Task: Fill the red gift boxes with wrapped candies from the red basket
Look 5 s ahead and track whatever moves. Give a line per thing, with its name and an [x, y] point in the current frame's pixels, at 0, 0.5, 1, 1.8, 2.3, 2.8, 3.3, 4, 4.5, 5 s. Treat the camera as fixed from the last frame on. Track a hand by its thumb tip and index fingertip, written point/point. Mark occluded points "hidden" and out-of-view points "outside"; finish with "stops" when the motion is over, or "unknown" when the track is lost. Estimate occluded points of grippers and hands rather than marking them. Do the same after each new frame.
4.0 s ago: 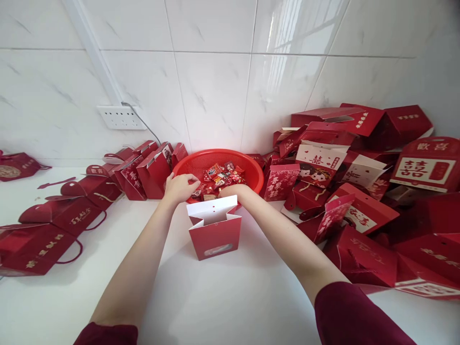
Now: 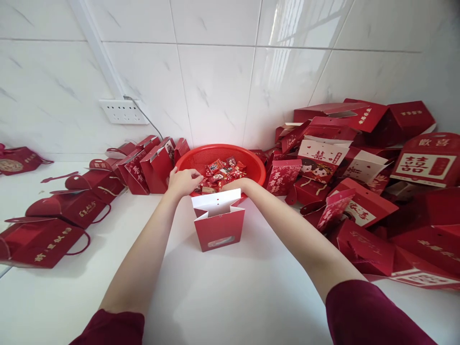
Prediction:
small red and white wrapped candy: hidden [231, 175] [222, 197] hidden hidden hidden hidden hidden hidden hidden
left hand: [202, 176]/[201, 179] [201, 169]/[202, 170] [217, 199]/[217, 207] [208, 181]/[206, 185] stops

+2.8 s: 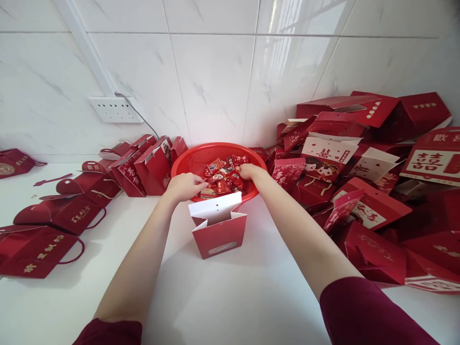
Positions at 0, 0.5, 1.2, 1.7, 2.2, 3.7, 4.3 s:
red gift box with oval window: [219, 232] [219, 232] [219, 232] [219, 232] [219, 232] [221, 233] [230, 250]
flat red candy packet: hidden hidden hidden hidden [213, 180] hidden [229, 254]
red patterned wrapped candy: hidden hidden hidden hidden [228, 172] [257, 182] [267, 187]
left hand: [208, 184]/[204, 189] [208, 183]/[205, 187] [209, 184]/[204, 189] [209, 183]/[205, 188] [209, 183]/[204, 190] [212, 224]/[221, 219] [222, 267]/[238, 251]

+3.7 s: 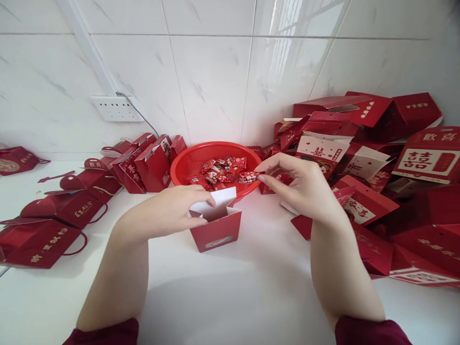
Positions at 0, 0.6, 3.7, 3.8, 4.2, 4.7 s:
red gift box with oval window: [216, 227] [225, 242] [160, 194] [161, 189] [167, 185] [167, 182]
red patterned wrapped candy: [248, 177] [256, 182] hidden hidden hidden hidden
left hand: [206, 217]/[215, 213] [215, 256]/[230, 241] [153, 175]/[152, 182] [149, 172]/[149, 178] [164, 165]/[162, 168] [159, 165]/[160, 164]
right hand: [264, 176]/[259, 174] [275, 182]/[271, 180] [226, 200]/[231, 204] [226, 200]/[231, 204] [226, 200]/[231, 204] [223, 201]/[226, 201]

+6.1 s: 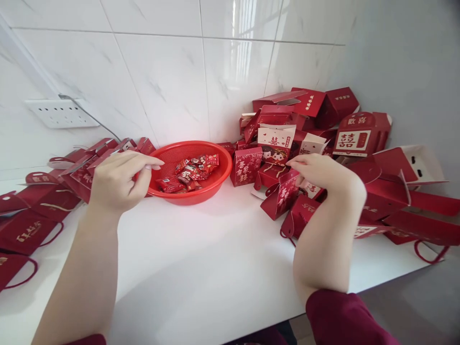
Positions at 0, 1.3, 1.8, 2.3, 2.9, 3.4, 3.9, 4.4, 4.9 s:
red floral gift box: [285, 193] [200, 226] [203, 232] [236, 190] stops
red gift box with round gold emblem and white interior: [381, 196] [381, 196] [381, 196] [381, 196] [381, 196] [362, 190] [324, 160] [197, 239] [193, 234]
left hand: [147, 168]/[160, 167] [192, 203]/[189, 211] [195, 211]/[182, 224] [185, 200]/[187, 203] [188, 200]/[190, 200] [190, 200]/[191, 199] [177, 194]/[180, 191] [171, 189]/[177, 187] [196, 241]/[196, 215]
right hand: [293, 165]/[287, 169] [215, 204]/[204, 206] unknown

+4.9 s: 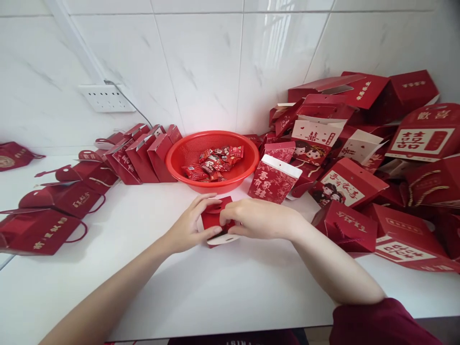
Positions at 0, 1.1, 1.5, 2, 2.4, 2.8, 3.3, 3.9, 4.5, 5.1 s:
red gift box with round gold emblem and white interior: [218, 220] [229, 232] [228, 230] [225, 229] [223, 222] [225, 226] [224, 230] [218, 222] [215, 218] [218, 215]
left hand: [220, 228]/[221, 202] [223, 257]/[221, 205] [223, 252]/[214, 199] [217, 248]/[213, 198] [222, 241]/[214, 199] [219, 231]/[229, 215] [219, 244]/[217, 227] [223, 238]/[209, 199] [218, 238]/[199, 191] [217, 231]/[209, 194]
right hand: [231, 229]/[230, 231] [232, 209]/[230, 215] [227, 206]/[226, 209] [242, 210]/[248, 210] [237, 214]/[243, 218] [239, 215]/[240, 217] [236, 215]/[240, 217] [229, 216]/[238, 221] [215, 204]/[225, 201] [206, 168]/[207, 173]

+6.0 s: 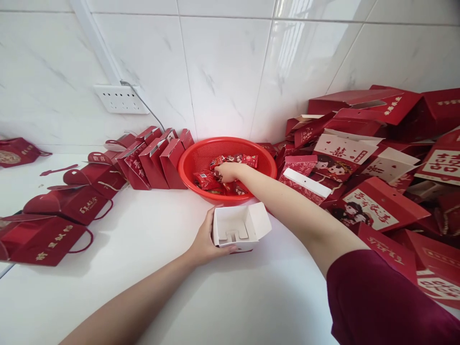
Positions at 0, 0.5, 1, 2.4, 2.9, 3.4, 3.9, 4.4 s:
red gift box with round gold emblem and white interior: [236, 228] [234, 227] [233, 227] [235, 229] [239, 235] [240, 238] [237, 232] [237, 232]
dark red candy packet with white emblem: [218, 173] [237, 189] [243, 201] [230, 230] [233, 233] stops
left hand: [237, 248]/[224, 206] [236, 249]/[222, 206] [235, 251]/[218, 205] [236, 252]/[224, 207] [237, 261]/[227, 211] [238, 267]/[228, 213] [237, 256]/[228, 210] [237, 256]/[228, 210]
right hand: [219, 183]/[218, 176] [243, 190]/[235, 185] [253, 197]/[244, 202] [231, 184]/[232, 181] [239, 179]/[230, 166] [240, 174]/[237, 170] [243, 172]/[248, 170] [242, 174]/[245, 175]

